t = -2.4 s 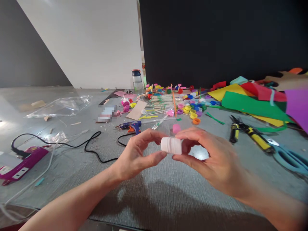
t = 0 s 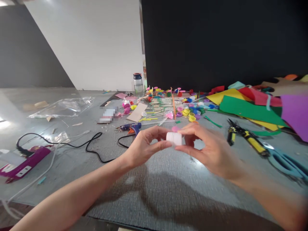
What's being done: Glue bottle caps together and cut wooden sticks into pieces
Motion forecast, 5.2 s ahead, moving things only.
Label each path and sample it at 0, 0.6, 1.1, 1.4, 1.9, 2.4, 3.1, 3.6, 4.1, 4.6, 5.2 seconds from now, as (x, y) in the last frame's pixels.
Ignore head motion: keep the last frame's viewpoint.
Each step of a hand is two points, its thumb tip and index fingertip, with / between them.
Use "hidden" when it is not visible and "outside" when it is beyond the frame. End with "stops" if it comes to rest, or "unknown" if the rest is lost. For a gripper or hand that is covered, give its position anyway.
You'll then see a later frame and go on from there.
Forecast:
white bottle cap: (170, 138) (195, 139) (195, 141) stops
white bottle cap: (178, 139) (203, 140) (205, 142) stops
left hand: (174, 143)/(174, 137) (198, 143)/(199, 138) (197, 146)/(195, 140) (197, 147)/(197, 140) (196, 147)/(197, 140) (197, 149)/(197, 141) (197, 143)/(198, 144) (201, 148)/(198, 143) stops
right hand: (176, 146)/(179, 139) (203, 146)/(201, 137) (205, 150)/(206, 142) (204, 151)/(205, 142) (204, 151)/(205, 143) (204, 151)/(205, 142) (205, 154)/(205, 135) (207, 151)/(204, 141) (208, 151)/(203, 141) (208, 152)/(205, 144) (207, 152)/(205, 144)

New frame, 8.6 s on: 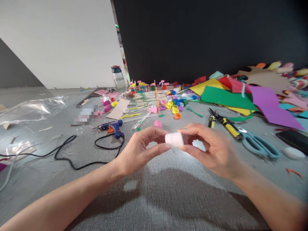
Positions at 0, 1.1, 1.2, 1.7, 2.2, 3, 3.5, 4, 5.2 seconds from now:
white bottle cap: (170, 140) (170, 139) (170, 140) (169, 141) (170, 143) (166, 135) (166, 137) (165, 139) (168, 135)
white bottle cap: (179, 139) (179, 138) (180, 139) (179, 140) (179, 141) (173, 138) (173, 140) (170, 139) (171, 132)
left hand: (172, 146)/(171, 140) (173, 141)/(171, 140) (175, 143)/(172, 140) (174, 145)/(169, 142) (175, 148)/(170, 144) (177, 148)/(170, 136) (177, 148)/(173, 139) (170, 146)/(171, 135) (162, 136)/(163, 122)
right hand: (181, 147)/(179, 139) (181, 146)/(177, 135) (181, 147)/(177, 135) (181, 148)/(177, 139) (182, 149)/(178, 139) (174, 145)/(176, 138) (169, 148)/(169, 137) (170, 146)/(169, 137) (176, 134)/(173, 132)

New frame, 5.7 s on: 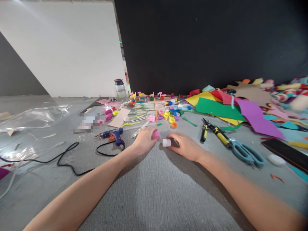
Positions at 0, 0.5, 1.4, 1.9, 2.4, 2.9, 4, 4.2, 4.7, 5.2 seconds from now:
white bottle cap: (165, 142) (167, 138) (166, 138) (168, 136) (167, 137) (167, 137) (173, 134) stops
white bottle cap: (169, 142) (171, 139) (170, 139) (172, 137) (172, 138) (172, 138) (178, 135) stops
joined pink bottle caps: (156, 135) hidden hidden hidden hidden hidden (161, 134) (166, 136) (166, 137) (163, 135)
left hand: (156, 138)/(159, 130) (168, 142)/(168, 138) (167, 141)/(168, 140) (166, 136)/(167, 132) (167, 138)/(166, 138) (167, 138)/(167, 138) (161, 138)/(162, 131) (167, 140)/(168, 132) (167, 141)/(168, 133) (163, 139)/(164, 133)
right hand: (169, 146)/(167, 141) (170, 143)/(170, 138) (169, 143)/(169, 141) (171, 141)/(171, 136) (170, 142)/(171, 139) (170, 142)/(171, 139) (171, 137)/(171, 131) (169, 140)/(168, 133) (169, 141)/(168, 135) (175, 136)/(170, 127)

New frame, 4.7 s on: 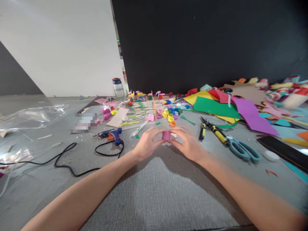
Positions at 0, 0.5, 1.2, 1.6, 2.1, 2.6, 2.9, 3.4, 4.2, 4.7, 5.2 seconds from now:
white bottle cap: (173, 133) (173, 133) (168, 137) (169, 138) (169, 135) (169, 132) (169, 135) (169, 134) (168, 135) (171, 131) (168, 135)
white bottle cap: (177, 133) (177, 133) (172, 137) (171, 138) (172, 135) (173, 134) (173, 133) (174, 133) (173, 135) (175, 133) (172, 137)
left hand: (166, 140)/(168, 132) (162, 138)/(164, 132) (163, 141)/(163, 136) (165, 142)/(164, 136) (165, 140)/(163, 130) (173, 135)/(175, 139) (174, 138)/(172, 137) (173, 139)/(170, 136) (171, 141)/(170, 138) (163, 137)/(160, 125) (162, 140)/(164, 133)
right hand: (168, 140)/(167, 134) (175, 135)/(170, 126) (168, 140)/(167, 134) (167, 141)/(167, 137) (168, 138)/(168, 133) (169, 139)/(171, 130) (177, 133)/(172, 129) (174, 136)/(170, 131) (175, 137)/(169, 131) (173, 135)/(174, 131) (173, 139)/(167, 131)

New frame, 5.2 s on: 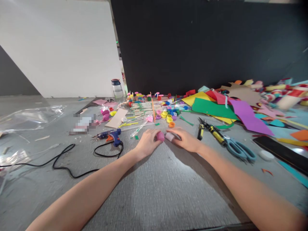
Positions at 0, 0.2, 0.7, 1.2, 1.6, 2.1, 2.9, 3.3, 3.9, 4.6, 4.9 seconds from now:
white bottle cap: (171, 137) (173, 135) (175, 134) (174, 134) (173, 134) (173, 133) (173, 133) (172, 133) (169, 136) (165, 139) (165, 139)
joined pink bottle caps: (160, 136) (159, 136) (157, 136) (158, 135) (157, 136) (157, 135) hidden hidden hidden (153, 138) hidden
wooden chopsticks in clear wrapper: (138, 130) (138, 130) (138, 130) (138, 130) (138, 130) (138, 130) (138, 130) (138, 130) (138, 130) (160, 110) (165, 125)
left hand: (161, 141)/(163, 133) (160, 140)/(161, 136) (158, 140)/(160, 133) (159, 139)/(159, 133) (158, 140)/(159, 130) (158, 140)/(158, 129) (175, 139)/(174, 130) (166, 138)/(167, 144) (168, 170)/(168, 170) (161, 158)/(164, 156) (154, 146)/(153, 134)
right hand: (172, 140)/(166, 132) (170, 139)/(169, 134) (174, 138)/(171, 134) (172, 138)/(171, 134) (171, 139)/(169, 130) (174, 138)/(168, 130) (173, 136)/(174, 140) (170, 136)/(168, 142) (136, 136)/(134, 134) (164, 103)/(162, 105) (162, 113)/(161, 118)

